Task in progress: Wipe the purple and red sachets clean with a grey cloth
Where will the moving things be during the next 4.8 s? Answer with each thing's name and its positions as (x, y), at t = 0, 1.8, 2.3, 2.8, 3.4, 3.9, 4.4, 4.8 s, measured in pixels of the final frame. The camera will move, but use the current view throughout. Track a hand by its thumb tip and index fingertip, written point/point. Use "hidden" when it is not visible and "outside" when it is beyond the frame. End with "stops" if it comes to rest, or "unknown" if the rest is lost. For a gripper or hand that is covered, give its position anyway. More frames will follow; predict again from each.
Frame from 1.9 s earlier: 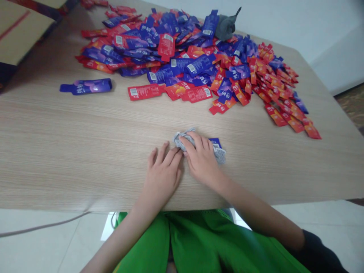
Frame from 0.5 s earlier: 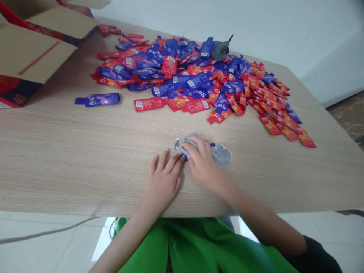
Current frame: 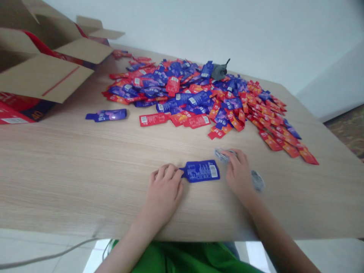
grey cloth: (239, 165) hidden hidden (227, 172) (227, 172) (227, 172) (229, 167) (235, 164)
purple sachet: hidden hidden (147, 93) (168, 97) (186, 159) (197, 153) (184, 173) (188, 183)
right hand: (230, 161)/(221, 153) (206, 82)/(205, 82) (143, 97)/(150, 96) (174, 102)/(168, 100) (191, 149)/(188, 156) (224, 155)/(209, 149) (226, 174)/(220, 161) (228, 168)/(224, 156)

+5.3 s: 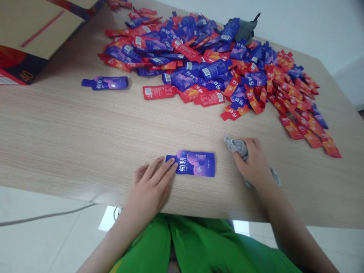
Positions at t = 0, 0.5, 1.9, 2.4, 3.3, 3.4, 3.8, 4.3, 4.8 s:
grey cloth: (240, 149) (195, 151) (226, 140) (209, 152) (199, 141) (203, 154) (210, 155) (234, 156) (206, 155)
purple sachet: (192, 164) (201, 151) (202, 152) (201, 151) (195, 154) (206, 149) stops
left hand: (167, 180)/(178, 166) (183, 174)/(187, 162) stops
right hand: (234, 151)/(235, 141) (192, 157)/(181, 146) (226, 140)/(220, 126) (189, 151)/(184, 140) (196, 145)/(188, 132) (183, 151)/(178, 140) (191, 150)/(188, 139) (221, 143)/(217, 133) (186, 150)/(182, 137)

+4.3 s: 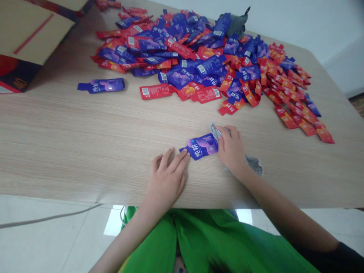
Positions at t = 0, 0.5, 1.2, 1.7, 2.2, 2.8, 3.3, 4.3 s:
grey cloth: (233, 150) (207, 151) (234, 149) (198, 147) (203, 145) (212, 151) (231, 152) (226, 153)
right hand: (220, 138)/(216, 128) (187, 147)/(182, 135) (221, 136)/(217, 125) (186, 151)/(187, 143) (201, 145)/(192, 137) (191, 145)/(187, 145) (211, 137)/(206, 136) (205, 143)/(200, 140)

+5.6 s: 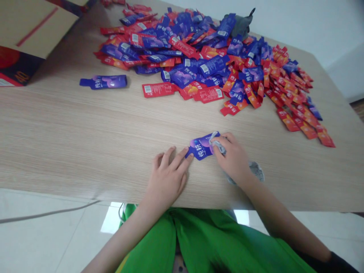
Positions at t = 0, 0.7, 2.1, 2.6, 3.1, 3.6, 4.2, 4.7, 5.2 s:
grey cloth: (236, 159) (222, 160) (245, 159) (240, 153) (241, 172) (240, 166) (240, 167) (261, 156) (242, 152)
purple sachet: (204, 146) (208, 144) (206, 144) (206, 144) (205, 142) (204, 141) (204, 141) (209, 143) (184, 140)
left hand: (185, 170)/(192, 156) (185, 170)/(193, 155) (185, 169)/(192, 155) (197, 161)/(206, 152) (199, 161)/(207, 149) (201, 160)/(208, 148) (202, 158)/(208, 148) (209, 152)/(208, 142) (177, 130)/(179, 137)
right hand: (215, 146)/(211, 142) (200, 156)/(194, 154) (228, 146)/(225, 145) (228, 145)/(223, 141) (216, 165)/(211, 166) (217, 158)/(214, 157) (213, 159)/(212, 159) (250, 141)/(248, 142) (233, 158)/(237, 144)

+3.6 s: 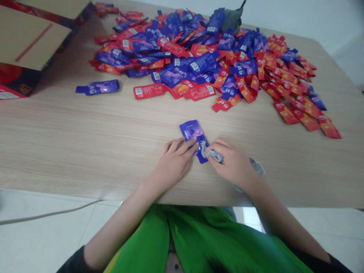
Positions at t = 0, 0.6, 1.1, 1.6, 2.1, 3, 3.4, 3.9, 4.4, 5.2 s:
grey cloth: (230, 162) (231, 164) (249, 151) (234, 148) (233, 149) (237, 143) (244, 135) (184, 134) (204, 127) (192, 144)
purple sachet: (195, 139) (195, 139) (201, 141) (175, 139) (196, 172) (202, 134) (202, 136) (203, 134) (196, 139) (200, 141)
left hand: (191, 158)/(199, 146) (192, 156)/(199, 146) (200, 150)/(200, 140) (166, 130)/(169, 136) (186, 153)/(200, 143) (183, 160)/(188, 145) (186, 161)/(188, 145) (186, 160)/(187, 146) (185, 160)/(189, 145) (180, 165)/(186, 153)
right hand: (207, 156)/(205, 155) (204, 157)/(204, 157) (237, 136)/(236, 138) (225, 155)/(229, 140) (231, 153)/(226, 140) (226, 153)/(231, 136) (238, 130)/(245, 117) (184, 138)/(180, 127) (205, 130)/(203, 120) (187, 146)/(184, 138)

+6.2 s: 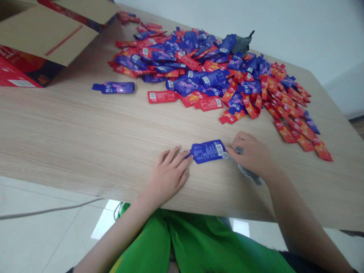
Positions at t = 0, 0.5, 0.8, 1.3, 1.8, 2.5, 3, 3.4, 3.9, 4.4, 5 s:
grey cloth: (242, 161) (232, 145) (201, 143) (210, 143) (225, 138) (208, 143) (228, 141) (207, 151) (226, 150) (214, 150) (230, 155)
purple sachet: (207, 152) (208, 150) (199, 152) (200, 151) (206, 149) (201, 152) (207, 150) (201, 156) (208, 157) (206, 157) (209, 156)
right hand: (229, 147)/(233, 152) (228, 147)/(227, 134) (201, 147)/(197, 137) (203, 152)/(202, 138) (227, 144)/(224, 127) (202, 152)/(197, 139) (228, 143)/(223, 135) (197, 150)/(193, 146) (219, 148)/(218, 148) (209, 149)/(205, 146) (227, 154)/(224, 152)

